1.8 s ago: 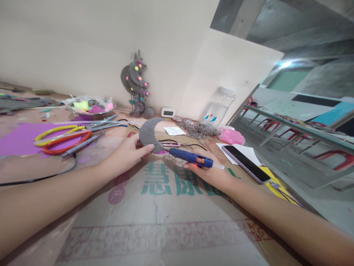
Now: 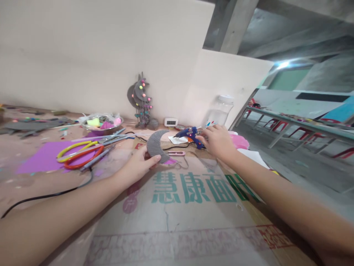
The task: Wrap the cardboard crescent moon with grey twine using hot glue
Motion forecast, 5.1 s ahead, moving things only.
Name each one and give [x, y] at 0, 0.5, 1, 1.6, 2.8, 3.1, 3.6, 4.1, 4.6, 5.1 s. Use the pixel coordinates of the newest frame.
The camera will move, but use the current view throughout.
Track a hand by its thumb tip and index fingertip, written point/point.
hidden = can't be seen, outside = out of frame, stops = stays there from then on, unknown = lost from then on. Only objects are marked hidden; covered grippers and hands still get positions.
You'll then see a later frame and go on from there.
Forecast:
twine-wrapped crescent moon: [153, 146] [153, 146] [154, 148] [157, 150] [158, 147] [161, 151] [161, 150] [162, 156] [162, 165] [165, 161]
loose strand of grey twine: [182, 163] [176, 162] [175, 162] [176, 162] [175, 162] [176, 161] [174, 162] [176, 162] [178, 163] [180, 165]
left hand: [162, 156]/[158, 157] [163, 156]/[159, 156] [161, 153]/[160, 159] [165, 155]/[160, 165] [162, 152]/[158, 162] [162, 154]/[159, 143] [166, 164]/[162, 157] [163, 154]/[163, 149] [165, 156]/[172, 162] [165, 157]/[168, 163]
right hand: [196, 136]/[200, 137] [174, 164]/[173, 152] [176, 160]/[176, 162] [177, 158]/[176, 162] [176, 162]/[177, 165] [175, 161]/[176, 165] [174, 163]/[176, 168] [177, 160]/[178, 163] [169, 187]/[170, 175] [172, 180]/[167, 172]

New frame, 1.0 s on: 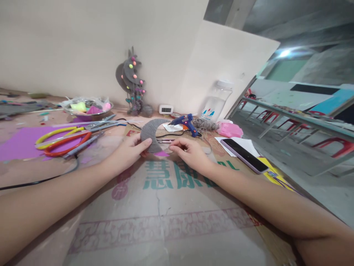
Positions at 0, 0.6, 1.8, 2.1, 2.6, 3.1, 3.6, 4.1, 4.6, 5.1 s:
twine-wrapped crescent moon: [148, 134] [150, 136] [152, 133] [155, 138] [155, 136] [156, 143] [155, 152] [159, 148] [170, 139] [166, 147]
loose strand of grey twine: [169, 149] [170, 149] [170, 149] [170, 148] [169, 149] [171, 148] [173, 150] [175, 152] [176, 154] [170, 152]
left hand: [155, 139]/[154, 146] [158, 142]/[153, 152] [156, 138]/[151, 149] [156, 140]/[154, 130] [159, 151]/[156, 143] [157, 140]/[158, 136] [159, 142]/[166, 149] [158, 143]/[162, 149] [157, 152]/[161, 143] [163, 150]/[162, 158]
right hand: [171, 147]/[171, 149] [172, 145]/[171, 149] [170, 149]/[172, 152] [170, 148]/[171, 152] [168, 150]/[171, 155] [172, 147]/[173, 150] [163, 173]/[163, 161] [165, 166]/[161, 159] [177, 137]/[176, 136] [171, 146]/[169, 149]

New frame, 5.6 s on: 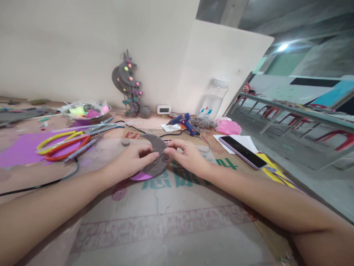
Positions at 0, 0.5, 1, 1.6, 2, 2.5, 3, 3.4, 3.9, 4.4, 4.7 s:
twine-wrapped crescent moon: [159, 149] [139, 130] [142, 130] [138, 130] [141, 130] [142, 129] [143, 129] [144, 130] [143, 130] [141, 129] [139, 128]
blue hot glue gun: [183, 121] [183, 121] [183, 121] [183, 121] [183, 121] [183, 121] [183, 119] [182, 119] [190, 112] [186, 143] [179, 153]
loose strand of grey twine: [166, 154] [167, 156] [157, 163] [155, 178] [167, 186] stops
left hand: [160, 154]/[150, 163] [142, 133]/[140, 144] [145, 134]/[141, 146] [140, 131]/[139, 143] [143, 133]/[141, 144] [145, 133]/[142, 144] [146, 131]/[143, 143] [146, 133]/[143, 144] [145, 132]/[142, 144] [142, 133]/[141, 144] [140, 132]/[140, 146]
right hand: [165, 149]/[166, 154] [180, 143]/[179, 152] [162, 168]/[163, 167] [177, 215]/[174, 195] [166, 153]/[164, 154] [187, 126]/[189, 128] [189, 133]/[190, 122] [180, 124]/[182, 125] [186, 117]/[182, 121] [179, 149]/[177, 155] [171, 161]/[177, 164]

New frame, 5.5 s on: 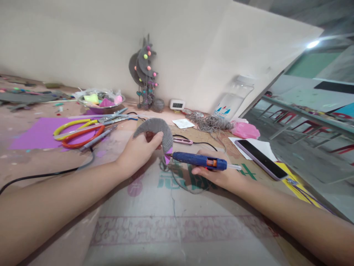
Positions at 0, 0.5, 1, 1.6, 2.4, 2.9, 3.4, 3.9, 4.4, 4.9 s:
blue hot glue gun: [200, 160] [200, 161] [199, 161] [199, 159] [200, 157] [200, 153] [200, 152] [215, 130] [195, 117] [196, 117]
right hand: [191, 171]/[200, 170] [189, 170]/[200, 169] [189, 171]/[199, 170] [189, 168]/[201, 167] [190, 164]/[202, 165] [191, 161]/[195, 160] [192, 159]/[193, 156] [207, 134]/[203, 138] [192, 121]/[195, 124] [190, 151]/[192, 150]

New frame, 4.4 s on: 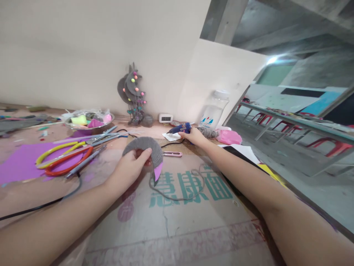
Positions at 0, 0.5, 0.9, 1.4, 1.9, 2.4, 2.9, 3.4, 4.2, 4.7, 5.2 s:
twine-wrapped crescent moon: [151, 144] [148, 142] [148, 142] [148, 142] [150, 144] [151, 145] [153, 148] [154, 148] [156, 151] [160, 151] [167, 143]
loose strand of grey twine: [171, 199] [171, 199] [153, 193] [165, 167] [167, 176] [164, 177] [166, 171] [168, 169] [169, 166] [171, 168] [177, 176]
left hand: [152, 147]/[149, 160] [149, 146]/[148, 157] [149, 146]/[148, 157] [150, 147]/[149, 159] [151, 147]/[149, 161] [152, 149]/[149, 159] [154, 153]/[153, 163] [154, 152]/[152, 163] [157, 153]/[154, 166] [160, 155]/[157, 163] [168, 172]/[167, 159]
right hand: [179, 133]/[182, 135] [178, 164]/[180, 162] [159, 194]/[161, 198] [175, 148]/[173, 149] [171, 166]/[175, 165] [166, 177]/[166, 173] [168, 171]/[171, 175] [171, 165]/[174, 172] [171, 163]/[171, 169] [169, 165]/[167, 166] [175, 158]/[174, 163]

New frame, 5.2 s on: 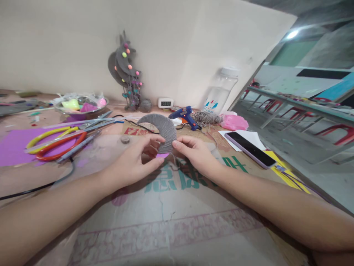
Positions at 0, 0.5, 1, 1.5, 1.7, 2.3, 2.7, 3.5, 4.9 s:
twine-wrapped crescent moon: [165, 126] [157, 125] [157, 125] [157, 128] [158, 127] [162, 131] [161, 137] [157, 136] [157, 135]
loose strand of grey twine: [174, 161] [172, 156] [169, 150] [171, 149] [171, 149] [172, 151] [171, 155] [167, 163] [169, 156]
left hand: [165, 157]/[165, 144] [161, 155]/[168, 146] [158, 156]/[167, 146] [161, 157]/[168, 148] [161, 157]/[168, 148] [162, 161]/[167, 150] [162, 149]/[153, 160] [159, 148]/[150, 158] [158, 146]/[151, 157]
right hand: [173, 143]/[173, 149] [177, 139]/[177, 138] [168, 155]/[172, 146] [172, 147]/[174, 143] [172, 146]/[175, 143] [169, 148]/[172, 154] [168, 151]/[170, 157] [164, 161]/[164, 162] [167, 154]/[167, 158]

